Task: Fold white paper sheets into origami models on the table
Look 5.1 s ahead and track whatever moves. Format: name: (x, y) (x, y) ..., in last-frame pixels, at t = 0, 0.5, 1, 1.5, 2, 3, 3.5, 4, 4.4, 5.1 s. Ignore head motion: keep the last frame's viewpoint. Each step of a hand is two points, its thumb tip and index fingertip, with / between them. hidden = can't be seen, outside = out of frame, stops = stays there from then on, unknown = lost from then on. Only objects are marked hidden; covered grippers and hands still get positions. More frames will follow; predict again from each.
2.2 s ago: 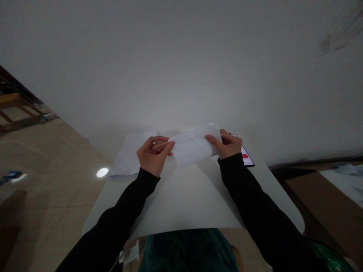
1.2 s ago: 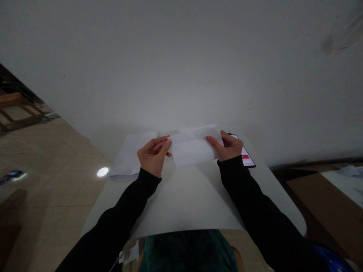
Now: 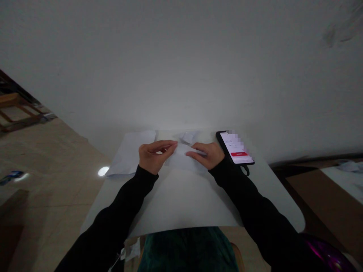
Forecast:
folded white paper sheet: (185, 157) (191, 154) (181, 158) (183, 156) (195, 146) (183, 169) (185, 166) (184, 163) (183, 160) (188, 153)
left hand: (176, 146)/(175, 143) (180, 147)/(174, 131) (176, 145)/(173, 141) (167, 140)/(167, 153) (189, 157)/(186, 161) (171, 149)/(168, 162) (181, 158)/(178, 167) (182, 163)/(177, 169) (181, 167)/(181, 161) (177, 155)/(173, 158)
right hand: (188, 153)/(188, 153) (199, 138)/(198, 144) (190, 146)/(189, 151) (194, 145)/(195, 155) (205, 139)/(202, 145) (192, 157)/(197, 167) (198, 152)/(193, 156) (190, 170)/(185, 162) (191, 167)/(185, 164) (193, 157)/(192, 161)

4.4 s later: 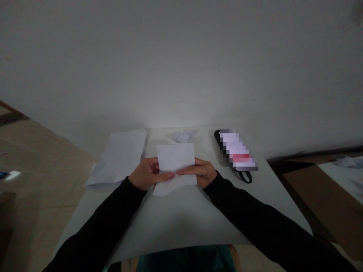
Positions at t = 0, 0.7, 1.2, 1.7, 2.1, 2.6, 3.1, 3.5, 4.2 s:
folded white paper sheet: (176, 168) (181, 158) (186, 157) (186, 157) (183, 161) (183, 162) (184, 162) (184, 163) (185, 176)
left hand: (174, 176)/(174, 167) (168, 162)/(164, 165) (175, 169)/(173, 166) (177, 168)/(176, 173) (167, 160)/(164, 160) (166, 161)/(161, 165) (167, 161)/(159, 164) (168, 161)/(160, 164) (174, 169)/(171, 165)
right hand: (186, 177)/(178, 173) (188, 164)/(186, 167) (193, 158)/(189, 161) (189, 161)/(187, 165) (187, 165)/(186, 171) (187, 165)/(187, 173) (188, 164)/(187, 175) (188, 164)/(187, 176) (187, 168)/(184, 164)

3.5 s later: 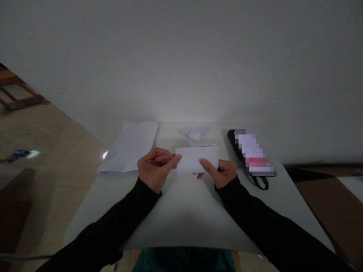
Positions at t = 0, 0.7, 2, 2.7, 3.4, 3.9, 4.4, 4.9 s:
folded white paper sheet: (197, 160) (199, 174) (191, 177) (185, 163) (185, 158) (188, 158) (193, 153) (196, 148)
left hand: (181, 156)/(172, 158) (187, 166)/(184, 161) (184, 161)/(184, 159) (176, 151)/(169, 153) (171, 149)/(167, 148) (184, 156)/(182, 160) (186, 159)/(186, 159) (191, 163)/(185, 167)
right hand: (201, 162)/(199, 174) (202, 166)/(198, 162) (186, 160)/(187, 165) (193, 149)/(190, 149) (194, 149)/(191, 150) (198, 145)/(196, 144) (204, 138)/(202, 138) (209, 134)/(207, 135)

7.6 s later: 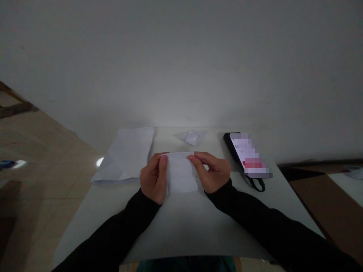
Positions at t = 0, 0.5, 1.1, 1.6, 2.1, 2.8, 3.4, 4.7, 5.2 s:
folded white paper sheet: (183, 172) (187, 162) (188, 162) (195, 178) (198, 174) (192, 208) (182, 189) (180, 196) (182, 197)
left hand: (165, 159)/(170, 164) (180, 162)/(181, 176) (180, 166)/(182, 151) (188, 184)/(186, 155) (193, 185)/(188, 156) (191, 188)/(193, 179) (176, 205)/(181, 183) (178, 221)/(179, 215) unknown
right hand: (191, 158)/(188, 157) (199, 148)/(197, 146) (193, 152)/(195, 149) (196, 162)/(200, 160) (206, 157)/(206, 157) (201, 161)/(202, 153) (204, 221)/(184, 198) (198, 208)/(199, 214) (197, 205)/(201, 213)

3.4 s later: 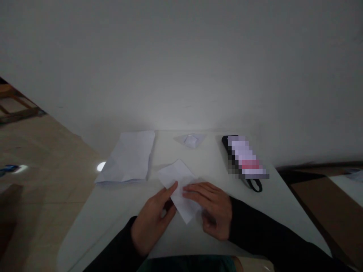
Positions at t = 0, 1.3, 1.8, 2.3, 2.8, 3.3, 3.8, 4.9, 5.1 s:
folded white paper sheet: (181, 189) (180, 196) (182, 197) (182, 195) (182, 196) (182, 196) stops
left hand: (175, 204)/(181, 183) (177, 219)/(179, 214) unknown
right hand: (203, 220)/(183, 197) (197, 207)/(198, 213) (197, 204)/(200, 212) (195, 198)/(200, 212) (194, 198)/(200, 212) (194, 197)/(201, 213) (193, 196)/(200, 211) (197, 197)/(203, 209) (197, 197)/(204, 208)

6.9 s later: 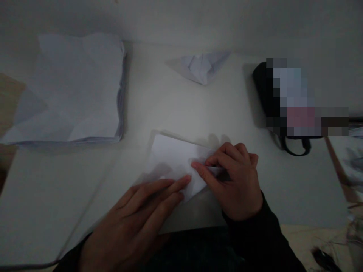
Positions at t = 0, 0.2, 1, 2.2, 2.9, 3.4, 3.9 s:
folded white paper sheet: (177, 170) (178, 170) (179, 171) (186, 179) (189, 183) (182, 182) (168, 199)
left hand: (168, 216)/(184, 195) (170, 217)/(183, 201) (170, 222)/(192, 204) (177, 217)/(188, 203) (173, 217)/(188, 204) (168, 227)/(185, 201) (147, 235)/(169, 222)
right hand: (195, 163)/(207, 170) (195, 164)/(207, 170) (195, 163)/(206, 171) (201, 189)/(199, 181) (232, 183)/(224, 167) (197, 215)/(188, 201) (199, 227)/(186, 216)

